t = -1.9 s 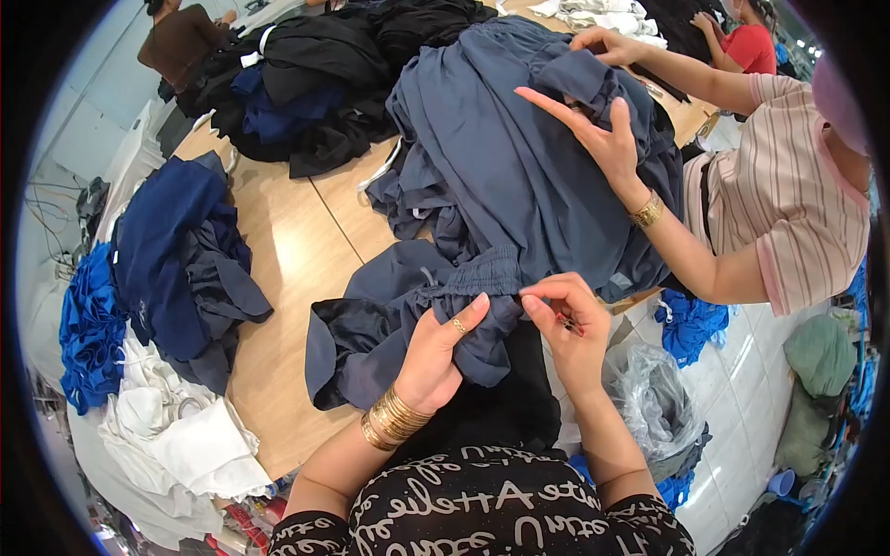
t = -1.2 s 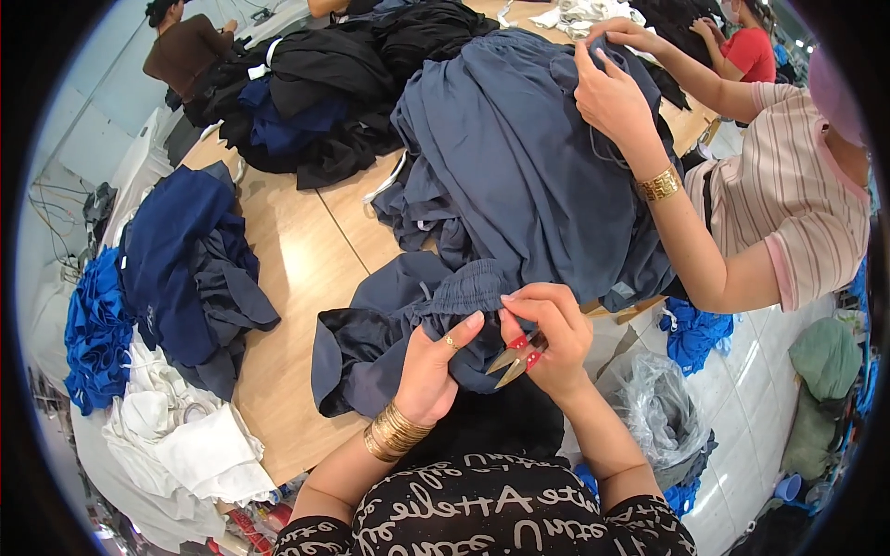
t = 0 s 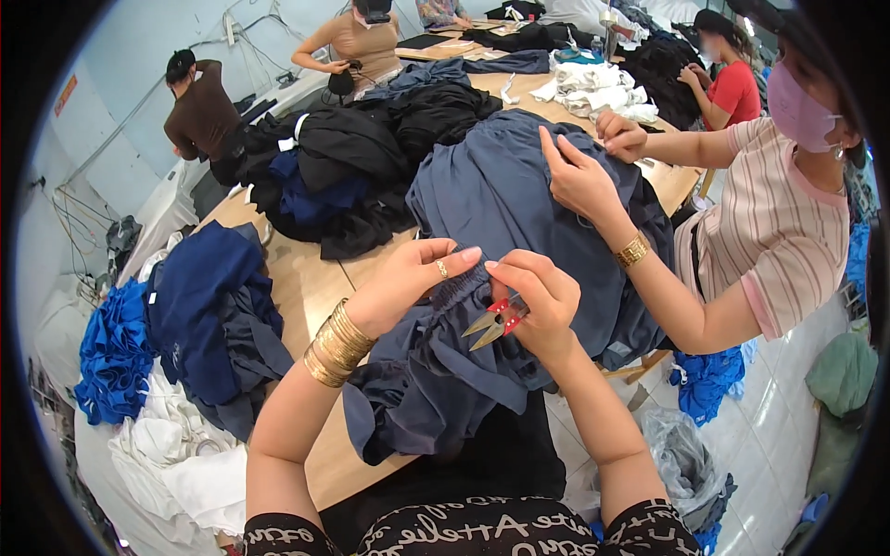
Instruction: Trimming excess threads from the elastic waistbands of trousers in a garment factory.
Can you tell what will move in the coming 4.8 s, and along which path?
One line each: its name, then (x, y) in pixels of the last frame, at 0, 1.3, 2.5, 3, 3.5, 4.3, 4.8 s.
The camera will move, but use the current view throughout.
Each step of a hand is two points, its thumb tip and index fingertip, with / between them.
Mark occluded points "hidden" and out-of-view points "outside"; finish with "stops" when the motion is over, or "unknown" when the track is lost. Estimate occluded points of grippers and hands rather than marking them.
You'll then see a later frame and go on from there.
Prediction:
slate gray trousers with elastic waistband: (428, 364) (468, 353) (473, 354) (473, 360) (477, 358) (477, 360) (473, 366)
red-handled thread snips: (496, 321) (544, 319) (541, 300) (542, 304) (544, 306) (540, 308) (536, 319)
left hand: (471, 251)/(465, 276) (505, 274)/(511, 274) (514, 292)/(513, 295) (516, 300)/(513, 304) (521, 300)/(518, 303) (520, 301)/(523, 303) (515, 314)/(519, 314)
right hand: (496, 279)/(497, 264) (530, 284)/(541, 278) (533, 312)/(548, 296) (541, 312)/(554, 303) (543, 313)/(554, 305) (537, 314)/(548, 307) (533, 326)/(542, 319)

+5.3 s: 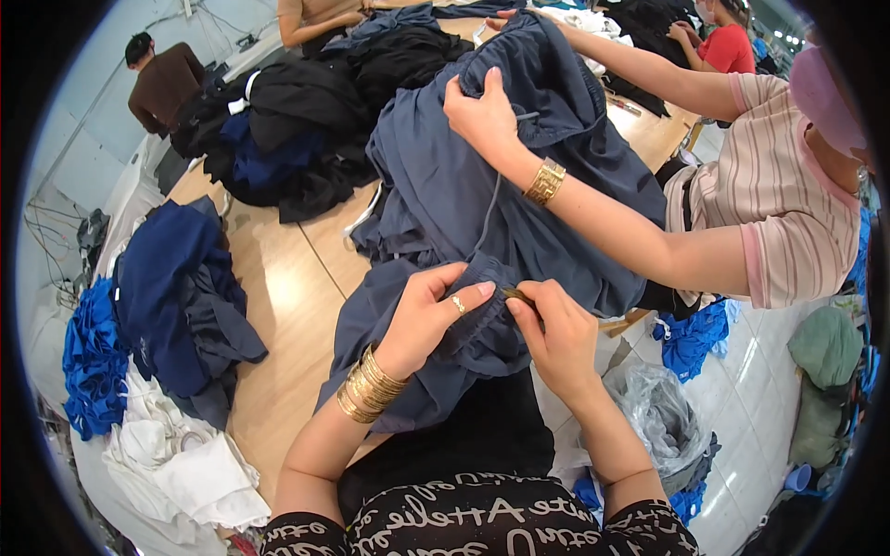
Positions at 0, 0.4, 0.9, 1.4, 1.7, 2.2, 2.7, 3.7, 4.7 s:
slate gray trousers with elastic waistband: (434, 354) (426, 365) (427, 365) (429, 364) (430, 365) (429, 366) (435, 375) (432, 364) (423, 359)
red-handled thread snips: (517, 295) (519, 301) (520, 304) (522, 303) (522, 303) (523, 305) (530, 316) (534, 317) (521, 317)
left hand: (487, 287)/(492, 288) (488, 294)/(487, 297) (488, 299)/(476, 304) (487, 296)/(472, 303) (488, 299)/(474, 305) (491, 297)/(484, 302) (504, 308)/(497, 312) (506, 327)/(480, 309) (501, 328)/(480, 312)
right hand: (511, 303)/(524, 295) (512, 308)/(524, 299) (513, 313)/(526, 303) (516, 310)/(528, 301) (515, 312)/(528, 301) (514, 312)/(527, 304) (523, 320)/(536, 310) (521, 326)/(535, 311) (514, 324)/(518, 322)

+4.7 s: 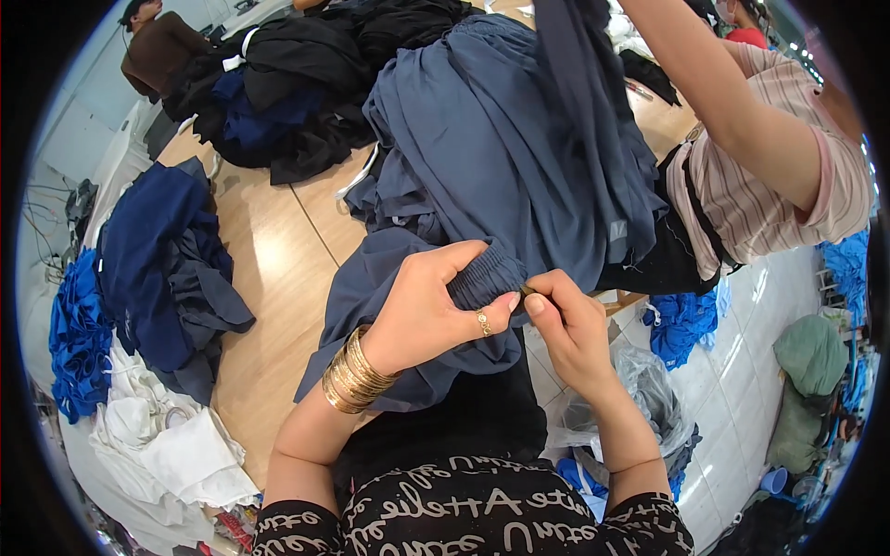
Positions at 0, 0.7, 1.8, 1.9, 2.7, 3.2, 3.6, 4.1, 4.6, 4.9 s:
slate gray trousers with elastic waistband: (424, 334) (422, 336) (391, 356) (406, 345) (392, 349) (385, 340) (387, 352) (382, 336) (379, 326) (397, 312)
red-handled thread snips: (531, 292) hidden (519, 305) (544, 289) (553, 253) (542, 244) (509, 277) (520, 287) (472, 315) (466, 306)
left hand: (512, 303)/(489, 284) (509, 310)/(487, 296) (433, 302)/(430, 302) (438, 334)/(438, 319) (379, 344)/(396, 318) (375, 330)/(394, 310) (392, 329)/(409, 309) (419, 324)/(428, 319) (393, 330)/(403, 316) (399, 331)/(411, 314)
right hand: (524, 300)/(527, 297) (560, 276)/(545, 287) (469, 298)/(493, 301) (493, 275)/(513, 286) (508, 249)/(518, 260) (497, 244)/(511, 259) (471, 263)/(485, 273) (490, 293)/(504, 275) (443, 318)/(456, 293) (440, 317)/(453, 291)

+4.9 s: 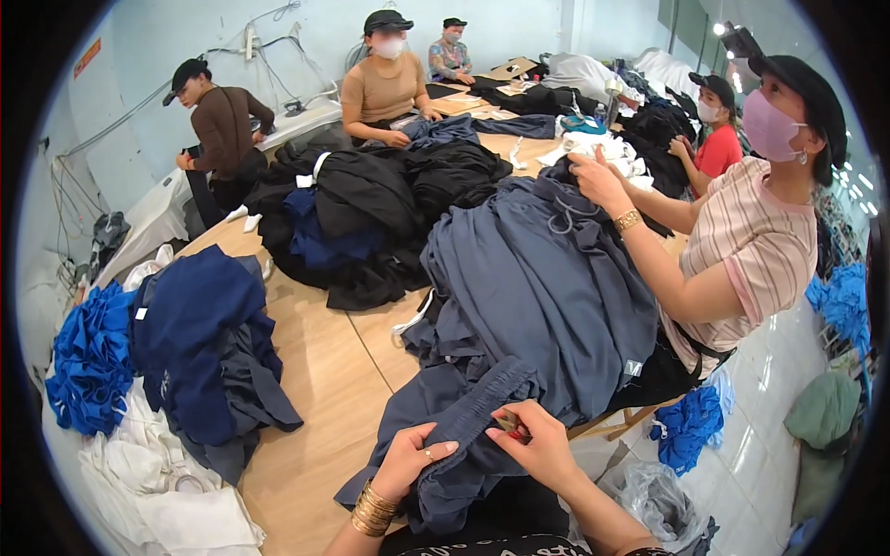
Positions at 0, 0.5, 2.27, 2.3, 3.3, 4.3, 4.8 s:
slate gray trousers with elastic waistband: (452, 431) (450, 435) (433, 444) (428, 444) (386, 444) (392, 445) (395, 452)
red-handled thread snips: (512, 425) (511, 430) (492, 451) (493, 453) (498, 450) (485, 457) (476, 462)
left hand: (454, 445)/(462, 433) (451, 447)/(457, 438) (453, 458)/(461, 448) (457, 457)/(464, 447) (429, 438)/(433, 428) (443, 452)/(442, 442) (446, 462)/(446, 450)
right hand: (491, 434)/(501, 414) (486, 436)/(496, 416) (459, 458)/(468, 437) (462, 459)/(471, 439) (474, 454)/(480, 436) (477, 466)/(485, 451) (473, 467)/(479, 457)

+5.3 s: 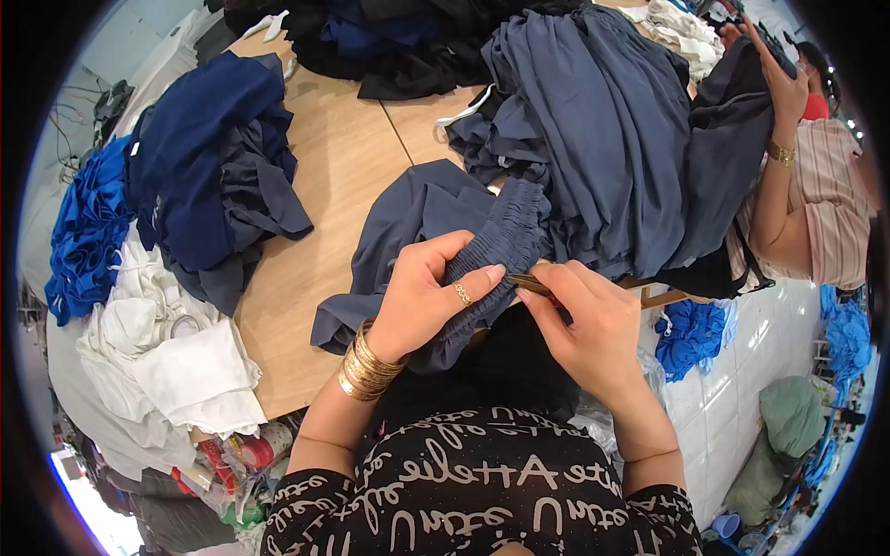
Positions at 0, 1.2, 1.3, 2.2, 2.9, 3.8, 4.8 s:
slate gray trousers with elastic waistband: (434, 257) (435, 250) (436, 249) (426, 241) (414, 251) stops
red-handled thread snips: (533, 285) (527, 280) (528, 279) (528, 273) (533, 274) (532, 279) (553, 293)

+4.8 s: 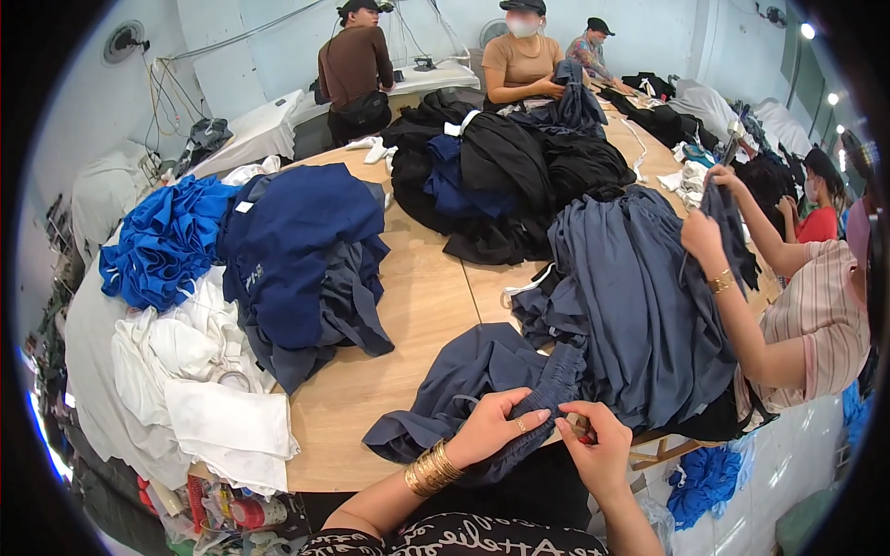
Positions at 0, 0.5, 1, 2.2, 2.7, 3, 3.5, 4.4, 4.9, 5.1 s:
slate gray trousers with elastic waistband: (480, 392) (484, 392) (481, 394) (509, 396) (492, 394) (488, 393) (486, 392) (486, 392) (470, 400) (469, 395)
red-handled thread snips: (581, 431) (563, 440) (565, 435) (542, 441) (566, 434) (565, 430) (552, 425) (557, 437) (563, 449) (561, 438)
left hand: (544, 415)/(547, 412) (541, 413)/(553, 412) (541, 412)/(551, 411) (528, 417)/(535, 410) (528, 411)/(536, 407) (532, 414)/(541, 409) (521, 414)/(530, 410) (516, 406)/(522, 409) (520, 398)/(531, 399) (537, 414)/(543, 415)
right hand: (562, 423)/(568, 410) (561, 436)/(553, 420) (560, 435)/(557, 423) (542, 442)/(540, 421) (551, 435)/(556, 420) (546, 425)/(556, 415) (530, 421)/(539, 410) (533, 432)/(529, 422) (536, 444)/(541, 436) (532, 437)/(541, 428)

